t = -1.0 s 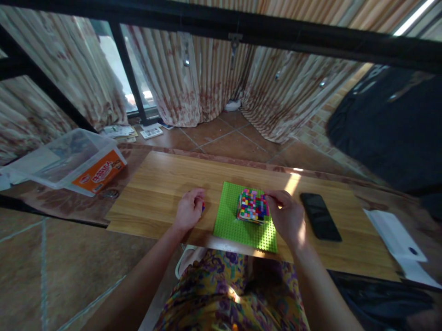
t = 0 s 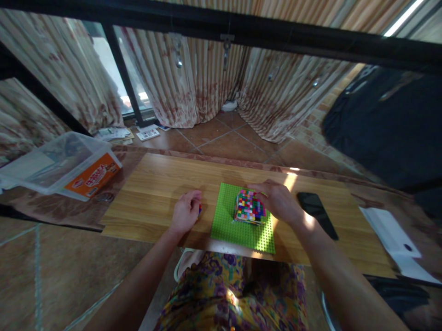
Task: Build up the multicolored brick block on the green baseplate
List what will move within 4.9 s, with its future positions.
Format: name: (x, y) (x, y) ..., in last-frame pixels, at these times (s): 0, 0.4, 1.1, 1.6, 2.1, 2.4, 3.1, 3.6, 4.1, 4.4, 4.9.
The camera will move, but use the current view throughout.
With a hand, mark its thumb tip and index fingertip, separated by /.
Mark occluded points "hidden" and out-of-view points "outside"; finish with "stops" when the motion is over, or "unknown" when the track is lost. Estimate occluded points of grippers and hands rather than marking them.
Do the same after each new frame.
left hand: (196, 202)/(202, 195) (196, 201)/(202, 195) (184, 196)/(188, 189) (187, 195)/(191, 189) (189, 194)/(192, 189) stops
right hand: (258, 193)/(248, 188) (257, 192)/(247, 187) (203, 217)/(197, 216) (201, 219)/(199, 222) (223, 208)/(219, 208) (260, 199)/(257, 197) (258, 193)/(257, 194) (257, 194)/(256, 195) (271, 189)/(269, 188) (265, 185)/(259, 183) (201, 214)/(198, 212)

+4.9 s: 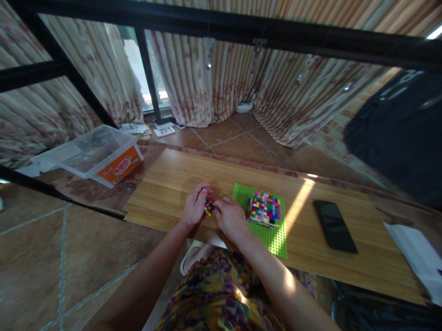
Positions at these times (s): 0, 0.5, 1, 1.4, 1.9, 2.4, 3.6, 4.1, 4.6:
small yellow brick: hidden hidden hidden hidden (218, 202) (250, 196) (275, 198) hidden hidden
right hand: (215, 210)/(212, 208) (216, 208)/(212, 208) (216, 208)/(212, 208) (219, 205)/(215, 208) (221, 203)/(216, 206) (252, 200)/(249, 195) (275, 198)/(274, 196) (279, 198)/(279, 195) (227, 206)/(225, 207)

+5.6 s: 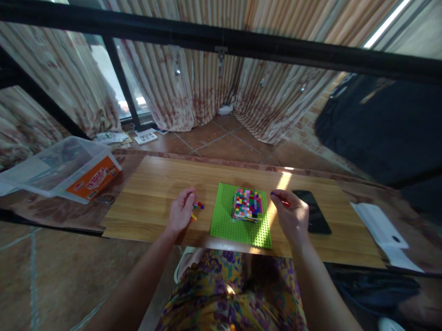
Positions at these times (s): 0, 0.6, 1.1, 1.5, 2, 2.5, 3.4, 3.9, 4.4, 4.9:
small blue brick: (271, 194) (259, 194) (258, 193) (258, 193) (257, 194) (258, 194) (257, 195) hidden hidden hidden
small purple brick: (202, 207) (202, 207) (202, 207) (202, 207) (202, 207) (202, 207) (202, 207) (202, 207) (203, 207) (230, 199)
left hand: (193, 195)/(196, 191) (194, 195)/(196, 191) (194, 195)/(196, 191) (194, 195)/(196, 191) (194, 195)/(196, 191) (195, 195)/(196, 192) (196, 196)/(197, 192) (196, 197)/(197, 192) (180, 191)/(184, 188) (201, 209)/(200, 198)
right hand: (271, 196)/(271, 194) (260, 194)/(260, 193) (259, 193)/(259, 192) (259, 193)/(257, 193) (258, 194)/(258, 193) (258, 193)/(258, 193) (258, 194)/(258, 194) (261, 194)/(259, 191) (201, 208)/(202, 208) (233, 204)/(228, 201)

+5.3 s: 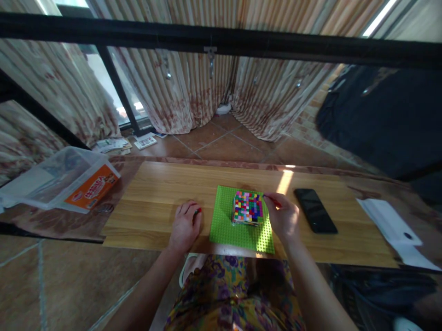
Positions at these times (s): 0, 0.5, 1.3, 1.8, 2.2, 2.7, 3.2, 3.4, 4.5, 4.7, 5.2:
small red brick: (199, 211) (201, 211) (201, 212) (198, 206) (199, 209) (202, 210) (252, 195) (241, 195) stops
right hand: (267, 198)/(264, 197) (263, 197)/(260, 197) (245, 200)/(241, 197) (199, 209)/(195, 210) (200, 212)/(196, 211) (204, 212)/(200, 209) (253, 196)/(251, 195) (245, 197)/(241, 196) (241, 197)/(235, 197) stops

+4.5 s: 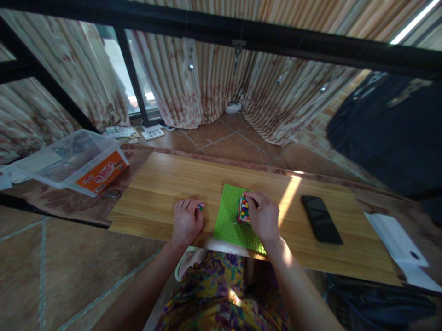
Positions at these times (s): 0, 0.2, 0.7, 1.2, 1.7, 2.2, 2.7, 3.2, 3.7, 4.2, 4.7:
small dark brick: hidden hidden hidden hidden (211, 208) (223, 205) (256, 200) (247, 195) (246, 196) (248, 196) hidden
small pink brick: hidden hidden hidden hidden hidden hidden (196, 208) (194, 207) (195, 207) (197, 208) (212, 215)
left hand: (199, 209)/(203, 206) (199, 209)/(204, 206) (199, 209)/(203, 204) (204, 208)/(205, 207) (209, 213)/(212, 211) (213, 209)/(216, 209) (198, 211)/(199, 210) (196, 209)/(196, 209) (196, 210)/(196, 209) (198, 211)/(201, 209) (212, 218)/(214, 213)
right hand: (249, 196)/(243, 197) (249, 197)/(242, 196) (250, 198)/(241, 197) (251, 201)/(244, 196) (214, 212)/(208, 208) (227, 210)/(219, 204) (259, 203)/(254, 198) (253, 197)/(249, 195) (250, 196)/(249, 195) (251, 196)/(249, 196) (225, 217)/(217, 209)

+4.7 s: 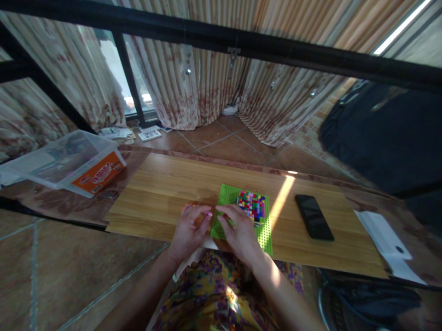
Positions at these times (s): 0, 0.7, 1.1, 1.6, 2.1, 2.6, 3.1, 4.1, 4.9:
small pink brick: (209, 214) (217, 217) (252, 197) (246, 196) (246, 196) hidden hidden hidden hidden
small green brick: (204, 208) (204, 208) (204, 208) (204, 208) (206, 207) (213, 208) (226, 212) (255, 194) (248, 195)
left hand: (209, 217)/(211, 212) (213, 218)/(213, 205) (197, 210)/(198, 206) (202, 209)/(204, 207) (205, 210)/(206, 208) (211, 210)/(213, 208) (226, 213)/(230, 214) (194, 212)/(193, 204) (197, 209)/(199, 208)
right hand: (222, 215)/(214, 209) (222, 220)/(217, 217) (255, 199)/(250, 198) (249, 196)/(247, 196) (248, 196)/(246, 197) (250, 198)/(246, 196) (231, 217)/(224, 210) (260, 196)/(256, 195) (251, 195)/(250, 195)

